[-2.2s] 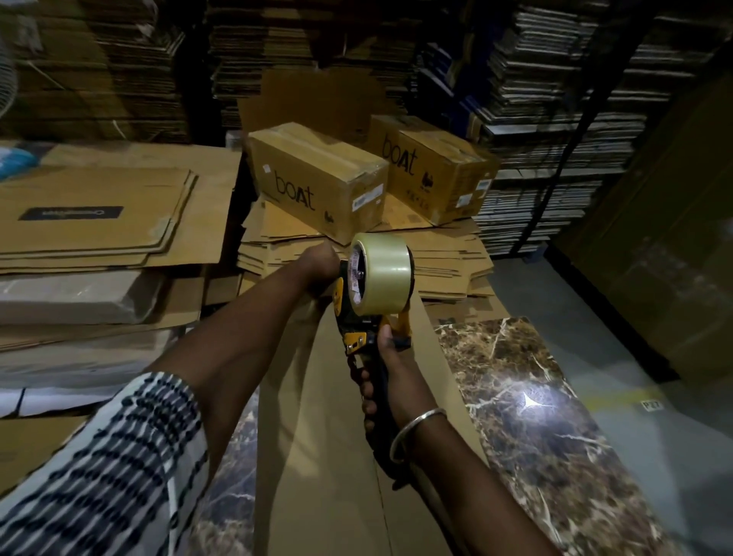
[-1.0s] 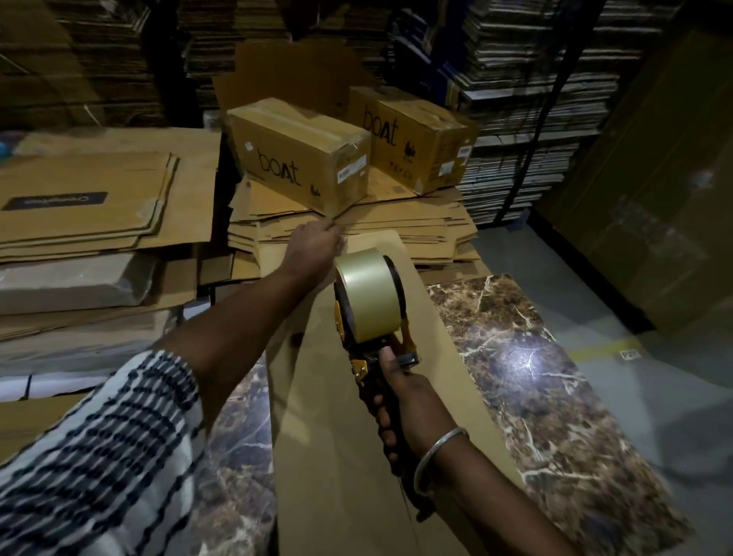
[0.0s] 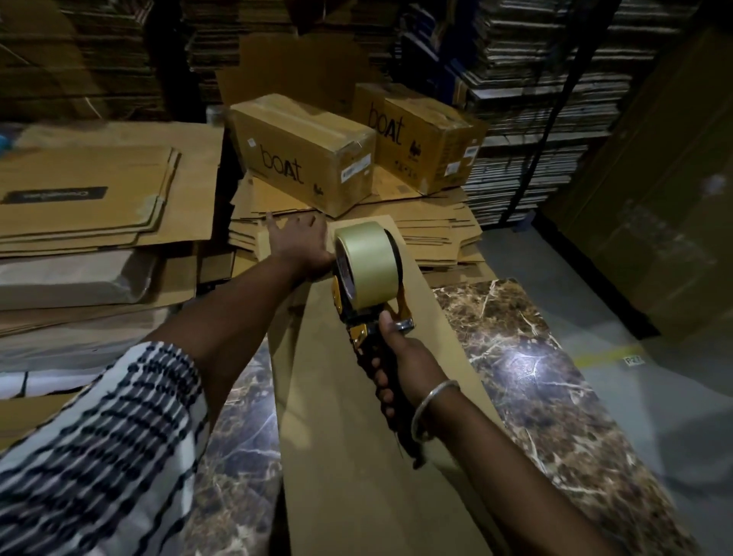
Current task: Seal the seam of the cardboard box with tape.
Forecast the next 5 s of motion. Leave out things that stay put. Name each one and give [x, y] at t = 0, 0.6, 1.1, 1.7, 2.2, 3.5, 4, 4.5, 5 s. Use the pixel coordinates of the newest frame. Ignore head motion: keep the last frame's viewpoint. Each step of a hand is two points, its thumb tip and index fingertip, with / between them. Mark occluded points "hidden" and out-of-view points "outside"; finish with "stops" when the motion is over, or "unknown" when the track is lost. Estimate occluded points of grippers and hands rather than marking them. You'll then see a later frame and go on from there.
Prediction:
yellow and black tape dispenser with clear tape roll: [371, 307] [371, 311] [387, 363] [370, 296] [396, 351] [412, 362] [405, 331] [438, 375] [441, 395]
long plain brown cardboard box: [369, 378] [372, 370] [370, 379] [357, 328] [355, 324] [351, 307] [344, 297] [344, 299] [342, 304]
left hand: [352, 252]/[321, 219] [342, 272]/[345, 238] [356, 297]/[357, 262] [339, 274]/[340, 243] [347, 271]/[343, 234] [365, 292]/[362, 260] [363, 301]/[367, 286] [362, 308]/[371, 287] [386, 335]/[393, 309]
right hand: [382, 309]/[379, 367] [383, 314]/[383, 372] [400, 369]/[398, 432] [380, 295]/[383, 352] [413, 357]/[413, 420] [434, 370]/[415, 401] [421, 338]/[399, 366] [460, 393]/[444, 448] [465, 419]/[458, 475]

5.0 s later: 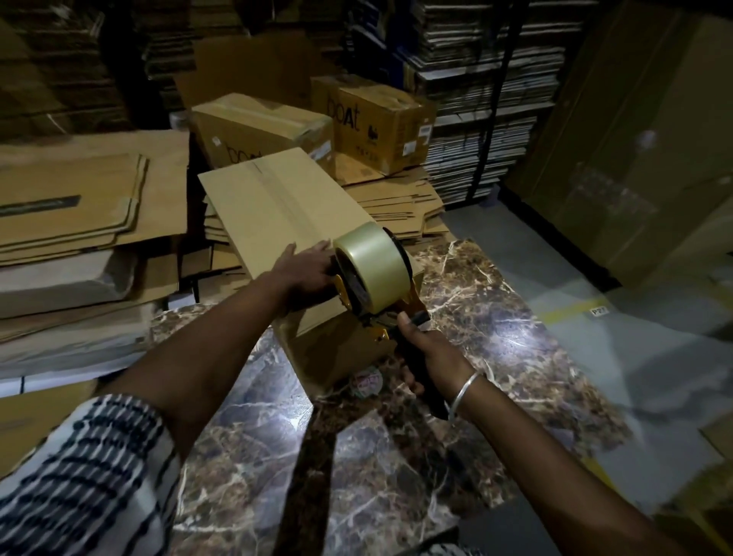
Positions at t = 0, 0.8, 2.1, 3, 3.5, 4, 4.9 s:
yellow and black tape dispenser with clear tape roll: [380, 303] [402, 333] [401, 343] [407, 349] [418, 348] [441, 347] [454, 341]
long plain brown cardboard box: [304, 258] [309, 255] [313, 248] [312, 245] [311, 248] [314, 247] [320, 249]
left hand: [344, 279]/[349, 259] [361, 286]/[372, 255] [381, 291]/[392, 280] [375, 297]/[394, 283] [366, 302]/[394, 284] [372, 304]/[375, 308] [384, 301]/[403, 274]
right hand: [398, 315]/[401, 364] [410, 348]/[399, 368] [421, 363]/[407, 383] [422, 377]/[413, 380] [435, 375]/[422, 391] [454, 370]/[443, 399] [465, 359]/[450, 390]

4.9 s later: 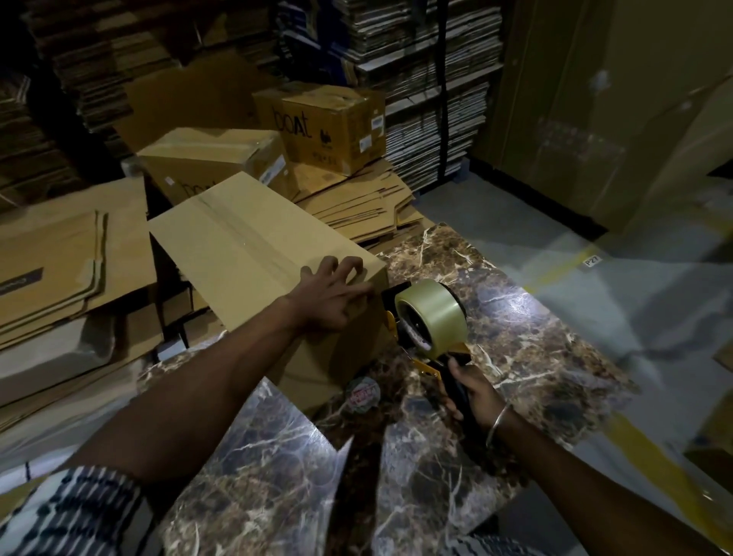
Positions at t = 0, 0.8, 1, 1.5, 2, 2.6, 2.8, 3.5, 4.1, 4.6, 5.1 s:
yellow and black tape dispenser with clear tape roll: [433, 343] [429, 282] [411, 259] [344, 242] [334, 244] [335, 246] [328, 257] [227, 336] [237, 330] stops
long plain brown cardboard box: [277, 277] [280, 278] [283, 285] [289, 302] [291, 308] [295, 306] [296, 303] [364, 297] stops
left hand: [355, 316]/[370, 283] [348, 323]/[365, 265] [348, 331]/[369, 279] [350, 402]/[347, 337] [361, 362]/[300, 382] [337, 346]/[300, 386] [327, 356]/[284, 384] [256, 400]/[227, 386] [188, 372]/[215, 367] [212, 366]/[226, 369] [207, 365]/[204, 364]
right hand: [445, 361]/[441, 392] [442, 296]/[427, 325] [426, 271]/[405, 310] [365, 251]/[354, 307] [351, 252]/[343, 305] [355, 259]/[344, 312] [348, 262]/[341, 320] [251, 336]/[262, 397] [257, 341]/[269, 396] stops

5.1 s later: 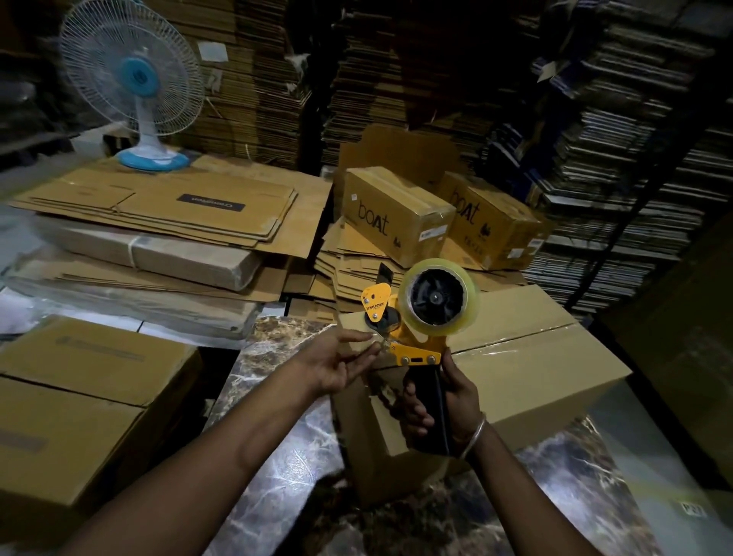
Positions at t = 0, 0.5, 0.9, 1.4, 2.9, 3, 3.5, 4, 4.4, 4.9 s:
yellow and black tape dispenser with clear tape roll: [423, 335] [397, 344] [403, 347] [372, 342] [382, 340] [381, 341] [382, 365] [397, 387] [407, 372] [408, 347]
long plain brown cardboard box: [474, 375] [474, 375] [474, 375] [474, 375] [474, 375] [474, 375] [467, 374] [469, 372] [472, 364] [474, 355]
left hand: [369, 342]/[374, 341] [349, 347]/[339, 350] [345, 313]/[347, 315] [333, 308]/[336, 316] [354, 299]/[348, 311] [354, 302]/[349, 320] [354, 307]/[346, 327] [349, 299]/[360, 325] [350, 294]/[366, 305] [379, 321]/[388, 303]
right hand: [435, 350]/[403, 394] [414, 355]/[392, 402] [416, 360]/[393, 398] [382, 352]/[370, 401] [393, 350]/[379, 400] [392, 350]/[380, 403] [395, 377]/[391, 432] [416, 408]/[395, 422] [421, 391]/[398, 411] [421, 361]/[403, 394]

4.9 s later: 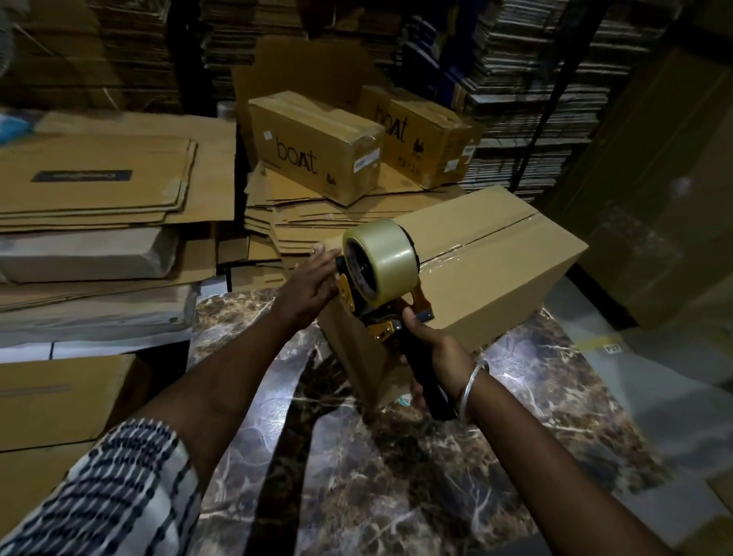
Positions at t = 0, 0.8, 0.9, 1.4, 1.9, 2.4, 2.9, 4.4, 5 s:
yellow and black tape dispenser with clear tape roll: [384, 298] [401, 339] [405, 339] [398, 326] [416, 342] [418, 345] [423, 365] [441, 443] [471, 419]
long plain brown cardboard box: [441, 281] [439, 282] [438, 281] [438, 277] [439, 273] [439, 272] [441, 272] [445, 270] [447, 267]
left hand: [341, 275]/[344, 252] [348, 279]/[347, 252] [347, 285]/[353, 269] [351, 303]/[359, 274] [359, 284]/[364, 262] [367, 319]/[380, 296] [375, 305]/[384, 288] [395, 332]/[406, 297] [407, 329]/[405, 299]
right hand: [403, 310]/[389, 347] [423, 349]/[426, 412] [427, 352]/[436, 414] [420, 338]/[430, 401] [437, 358]/[433, 409] [439, 357]/[435, 407] [440, 385]/[455, 442] [457, 475]/[448, 465] [489, 451]/[471, 460]

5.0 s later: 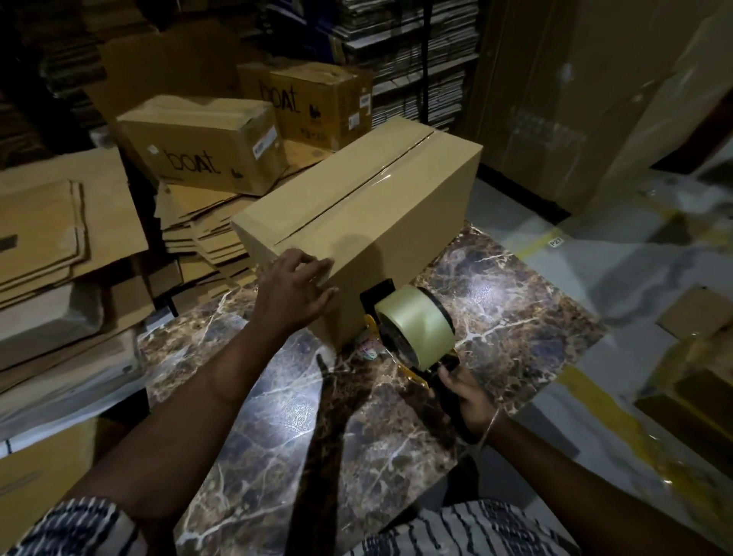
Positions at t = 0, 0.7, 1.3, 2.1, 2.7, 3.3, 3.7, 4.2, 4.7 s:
yellow and black tape dispenser with clear tape roll: [413, 346] [412, 268] [302, 249] [287, 247] [361, 189] [466, 131] [485, 133] [490, 152] [489, 156]
long plain brown cardboard box: [360, 220] [355, 237] [349, 300] [353, 290] stops
left hand: [334, 289]/[326, 263] [315, 311]/[299, 278] [210, 405]/[217, 366] [154, 409]/[164, 379] [304, 242]/[340, 244] [422, 184]/[444, 184] [424, 184]/[427, 191] [408, 181]/[415, 186] [417, 175]/[425, 181]
right hand: [432, 367]/[427, 381] [425, 289]/[412, 323] [323, 267]/[307, 304] [309, 257]/[290, 317] [383, 203]/[365, 266] [490, 139]/[465, 195] [504, 140]/[485, 196] [506, 161]/[490, 208] [503, 164]/[488, 208]

